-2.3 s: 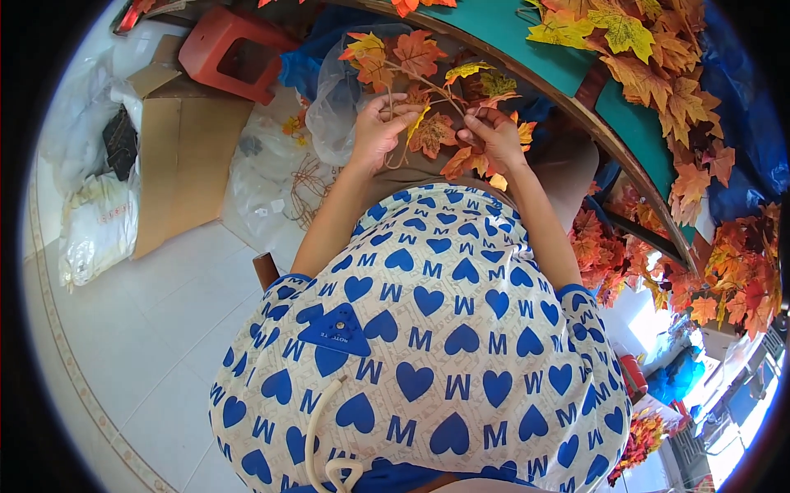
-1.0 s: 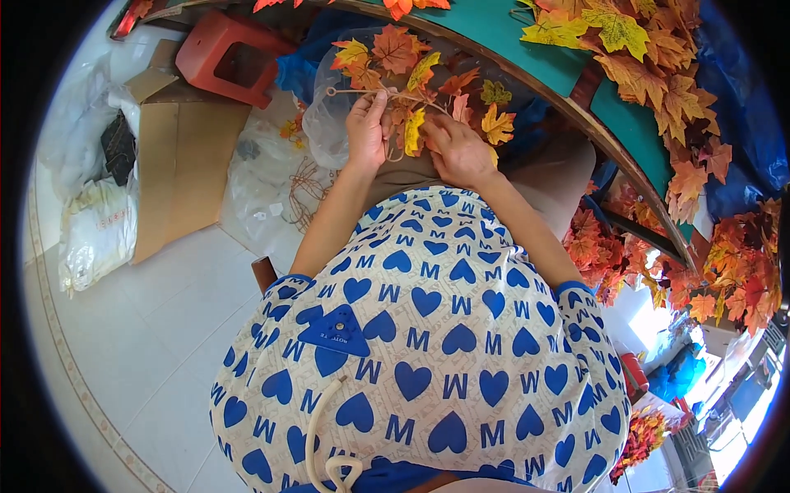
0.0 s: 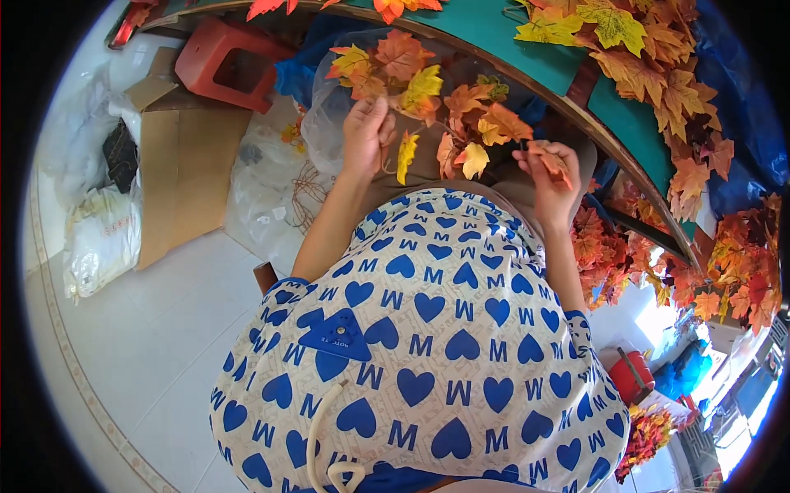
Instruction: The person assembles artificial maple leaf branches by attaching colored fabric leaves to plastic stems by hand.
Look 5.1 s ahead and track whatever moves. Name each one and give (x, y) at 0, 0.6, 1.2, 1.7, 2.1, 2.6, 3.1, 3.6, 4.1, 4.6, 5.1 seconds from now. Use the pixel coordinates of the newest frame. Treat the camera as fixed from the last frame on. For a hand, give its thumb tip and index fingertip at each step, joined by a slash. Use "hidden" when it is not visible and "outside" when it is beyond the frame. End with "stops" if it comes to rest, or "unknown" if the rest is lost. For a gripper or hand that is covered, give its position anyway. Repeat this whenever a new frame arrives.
plastic stem with orange maple leaves: (388, 79) (425, 84) (424, 83) (413, 85) (413, 84) (418, 85) (410, 90) (417, 88) stops
yellow-green speckled leaf sprig: (415, 116) (455, 183) (453, 179) (457, 163) (456, 169) stops
left hand: (384, 98)/(388, 101) (455, 128)/(453, 122) (446, 119)/(447, 117) (422, 104)/(425, 107) (436, 109)/(435, 108) (449, 121)/(446, 114) (437, 131)/(435, 122) (445, 123)/(445, 122) (445, 123)/(447, 125) (446, 124)/(443, 122) (454, 128)/(453, 124)
right hand: (531, 156)/(543, 145) (484, 109)/(488, 104) (496, 107)/(494, 105) (490, 115)/(490, 112) (470, 110)/(479, 102) (468, 116)/(471, 110) (472, 114)/(470, 113) (467, 116)/(471, 107) (459, 116)/(465, 110) (461, 119)/(458, 115) (465, 119)/(458, 120)

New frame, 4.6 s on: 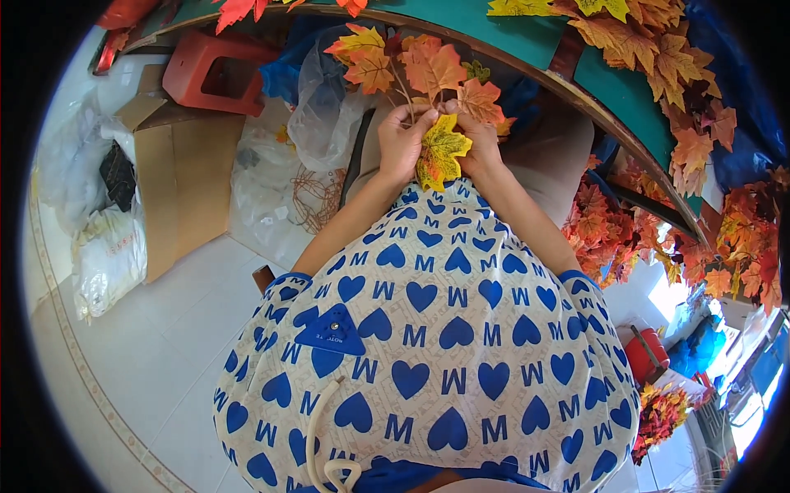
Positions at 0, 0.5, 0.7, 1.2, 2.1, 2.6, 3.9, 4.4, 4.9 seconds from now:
plastic stem with orange maple leaves: (397, 76) (401, 79) (402, 78) (398, 76) (398, 83) (417, 73) (420, 113) (409, 84) (398, 68)
left hand: (435, 111)/(432, 109) (443, 115)/(441, 110) (443, 115)/(441, 111) (437, 114)/(433, 110) (437, 128)/(445, 128) (443, 126)/(452, 119) (388, 78)/(420, 80) (289, 82)/(357, 44) (333, 56)/(337, 36)
right hand: (449, 104)/(447, 101) (455, 104)/(448, 106) (456, 103)/(450, 104) (449, 110)/(453, 103) (501, 100)/(492, 95) (453, 89)/(451, 76) (433, 181)/(428, 148) (465, 153)/(468, 128) (459, 107)/(456, 86)

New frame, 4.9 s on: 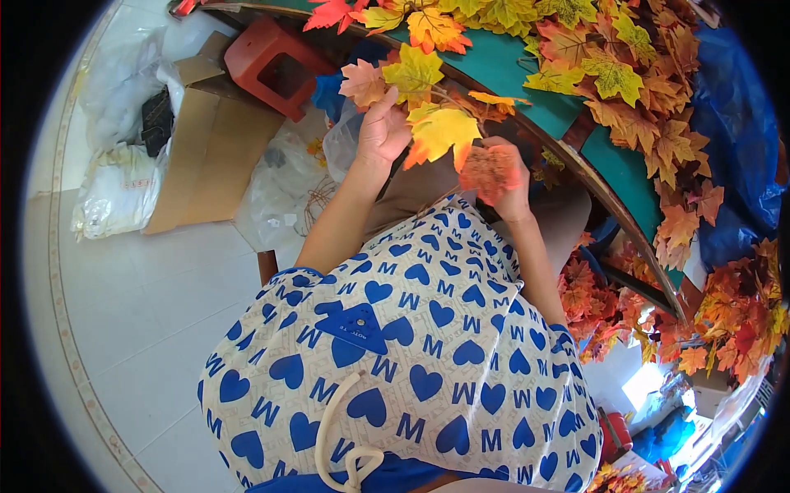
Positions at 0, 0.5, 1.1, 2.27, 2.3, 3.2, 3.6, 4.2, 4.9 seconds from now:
plastic stem with orange maple leaves: (444, 117) (436, 121) (428, 111) (378, 110) (380, 107) (440, 140) (445, 144) (436, 137) (431, 143)
yellow-green speckled leaf sprig: hidden hidden hidden hidden hidden (618, 79) (606, 80) (535, 125) (475, 168)
left hand: (394, 89)/(400, 73) (376, 93)/(387, 89) (416, 149)/(432, 149) (335, 87)/(340, 83) (339, 91)/(344, 87) (445, 174)/(456, 163) (456, 180)/(467, 167) (463, 166)/(465, 145) (477, 187)/(476, 166)
right hand: (487, 163)/(488, 145) (475, 151)/(471, 137) (446, 109)/(444, 103) (523, 187)/(525, 174) (523, 201)/(525, 184) (636, 87)/(622, 73) (611, 87)/(609, 80) (542, 132)/(547, 123) (480, 178)/(485, 169)

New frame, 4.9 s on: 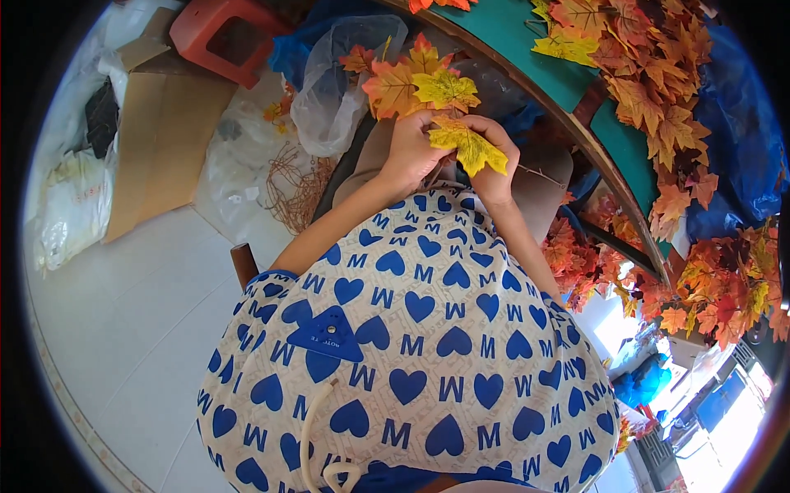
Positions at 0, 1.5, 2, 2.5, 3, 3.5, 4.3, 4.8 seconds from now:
plastic stem with orange maple leaves: (405, 91) (400, 84) (402, 89) (404, 92) (414, 87) (413, 90) (403, 75) (409, 82)
yellow-green speckled leaf sprig: (457, 118) (475, 108) (467, 121) (461, 131) (472, 120) (467, 129) (430, 87) (424, 83)
left hand: (458, 140)/(457, 116) (452, 128)/(451, 113) (450, 142)/(451, 117) (436, 144)/(443, 122) (442, 140)/(453, 117) (439, 141)/(451, 122) (432, 113)/(432, 100) (423, 109)/(431, 102)
right hand: (463, 130)/(468, 120) (465, 123)/(473, 114) (459, 133)/(469, 127) (450, 143)/(456, 136) (455, 132)/(460, 121) (449, 142)/(453, 134) outside outside

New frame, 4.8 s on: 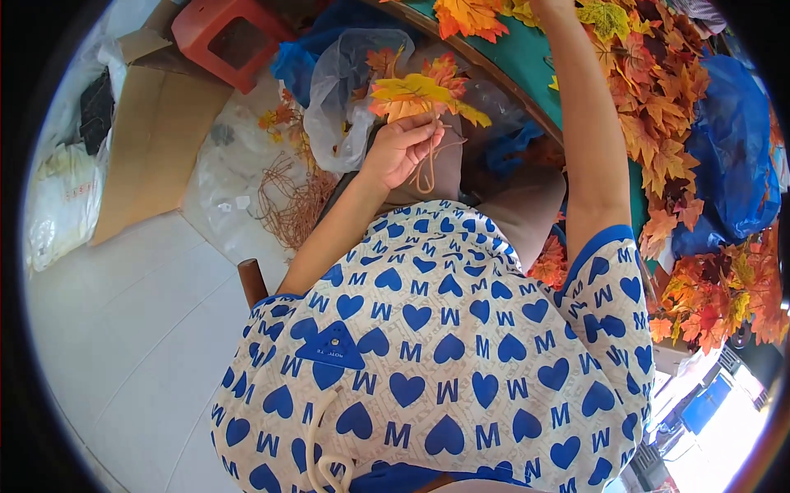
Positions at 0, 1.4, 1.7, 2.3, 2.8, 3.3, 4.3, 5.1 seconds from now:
plastic stem with orange maple leaves: (417, 96) (409, 94) (408, 91) (412, 90) (417, 85) (423, 81) (418, 87) (412, 89)
yellow-green speckled leaf sprig: (432, 99) hidden hidden (432, 79) (429, 86) (424, 85) stops
yellow leaf sprig with orange tips: hidden (476, 110) (484, 111) (497, 113) (473, 116) (470, 119) (468, 124) (462, 129)
left hand: (429, 124)/(436, 117) (448, 137)/(447, 121) (450, 129)/(450, 120) (441, 132)/(441, 108) (424, 131)/(425, 124) (443, 130)/(436, 122) (443, 134)/(437, 126) (443, 141)/(438, 132)
right hand: outside (468, 132)/(470, 123) (465, 134)/(468, 127) (517, 127)/(518, 117) (466, 134)/(462, 126) (463, 133)/(459, 127) (456, 140)/(454, 136) (455, 144)/(449, 145)

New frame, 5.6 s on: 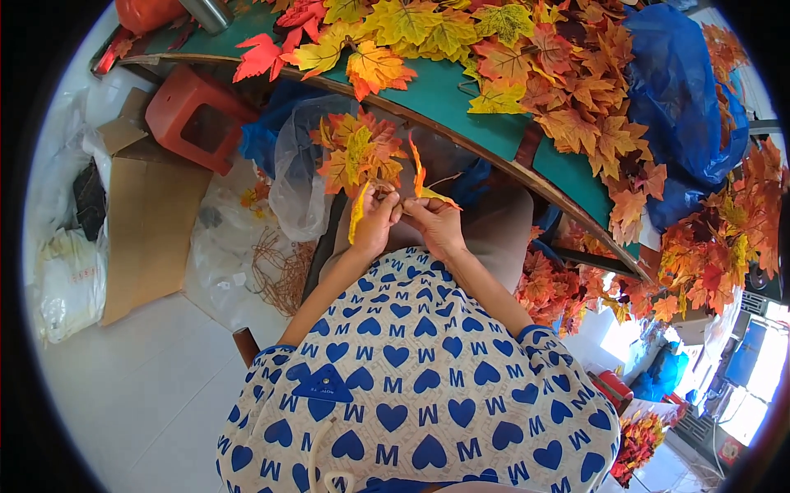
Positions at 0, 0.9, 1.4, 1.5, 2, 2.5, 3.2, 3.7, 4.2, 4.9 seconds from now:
plastic stem with orange maple leaves: (360, 155) (376, 157) (401, 159) (403, 156) (401, 158) (384, 141) (391, 152) (397, 159) stops
yellow-green speckled leaf sprig: (358, 150) hidden hidden hidden hidden (368, 157) (367, 161) (371, 171) stops
yellow leaf sprig with orange tips: (422, 185) (402, 193) (405, 186) (404, 186) (399, 192) (403, 133) (420, 147) (434, 157) (434, 155) (427, 154)
orange maple leaf sprig: hidden hidden (561, 44) (580, 38) (629, 61) (474, 172) (445, 190) stops
left hand: (395, 193)/(390, 187) (390, 206)/(393, 189) (371, 198)/(376, 187) (374, 196)/(378, 186) (366, 191)/(374, 188) (410, 180)/(411, 173) (412, 180)/(412, 172) (416, 191)/(417, 186) stops
right hand: (413, 199)/(407, 204) (544, 74)/(544, 60) (569, 40)/(566, 29) (588, 28)/(590, 24) (613, 66)/(606, 62) (437, 171)/(441, 167) (428, 188)/(420, 180) (433, 197)/(423, 199) stops

